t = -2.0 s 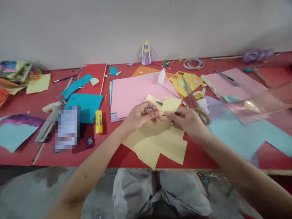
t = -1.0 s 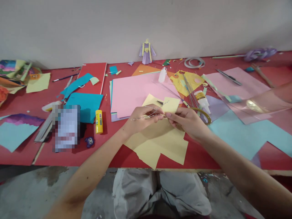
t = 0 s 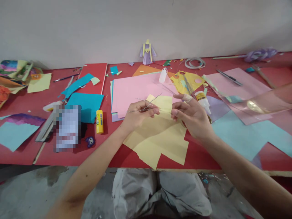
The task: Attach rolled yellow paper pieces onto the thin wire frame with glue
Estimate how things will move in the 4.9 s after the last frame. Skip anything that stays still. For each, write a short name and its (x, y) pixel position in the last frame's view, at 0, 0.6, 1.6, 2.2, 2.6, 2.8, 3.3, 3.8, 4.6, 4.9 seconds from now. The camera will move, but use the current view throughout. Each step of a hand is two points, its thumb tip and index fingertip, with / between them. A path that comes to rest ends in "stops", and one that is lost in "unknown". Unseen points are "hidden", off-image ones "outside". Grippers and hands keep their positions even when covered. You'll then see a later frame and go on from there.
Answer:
small yellow paper piece: (166, 106) (164, 113) (163, 114) (162, 113) stops
left hand: (159, 109)/(157, 110) (162, 110)/(157, 112) (162, 113)/(158, 113) (161, 110)/(157, 111) (160, 110)/(157, 111) (160, 109)/(157, 110) (160, 106)/(156, 109) (159, 107)/(156, 109) (165, 113)/(160, 113) (163, 114)/(161, 113)
right hand: (171, 110)/(173, 98) (167, 114)/(167, 112) (167, 115)/(166, 115) (166, 115)/(165, 115) (166, 115)/(166, 115) (166, 114)/(167, 115) (167, 114)/(168, 117) (167, 114)/(165, 110) (166, 117)/(165, 116) (165, 117)/(166, 118)

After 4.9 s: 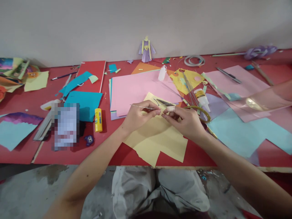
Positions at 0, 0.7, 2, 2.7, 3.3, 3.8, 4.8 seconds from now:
small yellow paper piece: (162, 109) (162, 109) (161, 108) (161, 105) (162, 104) (162, 103) (163, 102)
right hand: (165, 115)/(165, 116) (166, 114)/(165, 115) (164, 114)/(167, 118) (166, 114)/(166, 116) (165, 113)/(167, 117) (164, 111)/(168, 109) (165, 110)/(173, 108)

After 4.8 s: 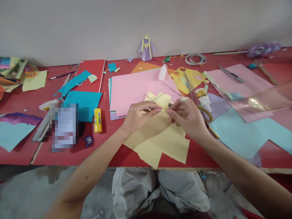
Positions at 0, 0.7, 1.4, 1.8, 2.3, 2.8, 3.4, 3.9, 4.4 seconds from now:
thin twisted wire frame: (149, 108) (150, 108) (151, 109) (161, 101) (161, 101) (158, 103) (153, 103) (150, 103) (148, 106)
small yellow paper piece: (163, 102) (162, 103) (162, 103) (160, 109) (160, 112) (161, 118) (160, 125) (157, 122) (156, 121)
left hand: (163, 110)/(162, 110) (163, 111)/(163, 109) (163, 111)/(164, 110) (156, 100)/(159, 103) (164, 111)/(164, 102) (161, 108)/(162, 110) (162, 109)/(159, 97) (161, 107)/(155, 108) (161, 108)/(153, 109)
right hand: (166, 110)/(174, 108) (167, 113)/(164, 113) (168, 112)/(172, 117) (169, 111)/(169, 112) (164, 114)/(166, 115) (164, 117)/(167, 119) (169, 121)/(172, 124) (166, 119)/(169, 122) (162, 118)/(169, 122)

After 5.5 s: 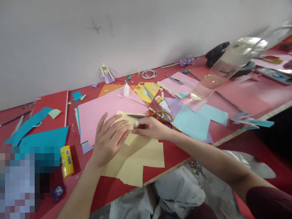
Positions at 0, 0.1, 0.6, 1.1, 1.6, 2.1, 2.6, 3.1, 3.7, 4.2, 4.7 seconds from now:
left hand: (127, 131)/(131, 126) (128, 131)/(133, 127) (128, 133)/(132, 134) (129, 133)/(133, 131) (127, 132)/(132, 131) (127, 131)/(130, 130) stops
right hand: (131, 134)/(137, 133) (132, 134)/(136, 133) (132, 136)/(135, 136) (132, 134)/(136, 134) (133, 131)/(136, 131) (133, 133)/(138, 130) (133, 129)/(138, 128) (133, 129)/(139, 128) (133, 129)/(139, 129) stops

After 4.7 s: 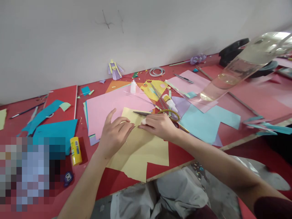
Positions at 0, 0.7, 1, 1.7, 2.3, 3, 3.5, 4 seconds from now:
thin twisted wire frame: hidden hidden hidden (128, 123) (127, 124) hidden hidden (116, 125)
right hand: (139, 126)/(144, 127) (139, 125)/(139, 124) (139, 125)/(140, 123) (141, 123)/(142, 120) (140, 125)/(137, 123) (140, 124)/(143, 124) (141, 123)/(143, 123) (141, 123)/(139, 122)

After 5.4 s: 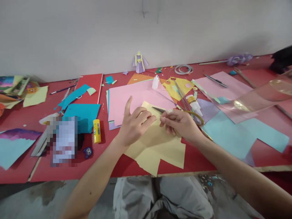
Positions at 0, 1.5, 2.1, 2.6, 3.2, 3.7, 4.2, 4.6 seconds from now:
thin twisted wire frame: hidden (148, 120) (147, 126) (148, 129) stops
small yellow paper piece: (158, 119) (161, 108) (158, 112) (157, 113) (158, 117) (160, 116) (163, 119) (164, 122)
left hand: (151, 118)/(154, 119) (155, 118)/(156, 106) (155, 117)/(153, 110) (157, 119)/(151, 120) (159, 123)/(155, 122) (158, 121)/(153, 121) (159, 122)/(155, 122) (159, 123)/(158, 123)
right hand: (160, 118)/(162, 119) (163, 117)/(166, 118) (162, 120)/(161, 120) (162, 120)/(161, 119) (162, 120)/(161, 118) (161, 119)/(164, 110) (162, 119)/(163, 118) (165, 121)/(165, 119)

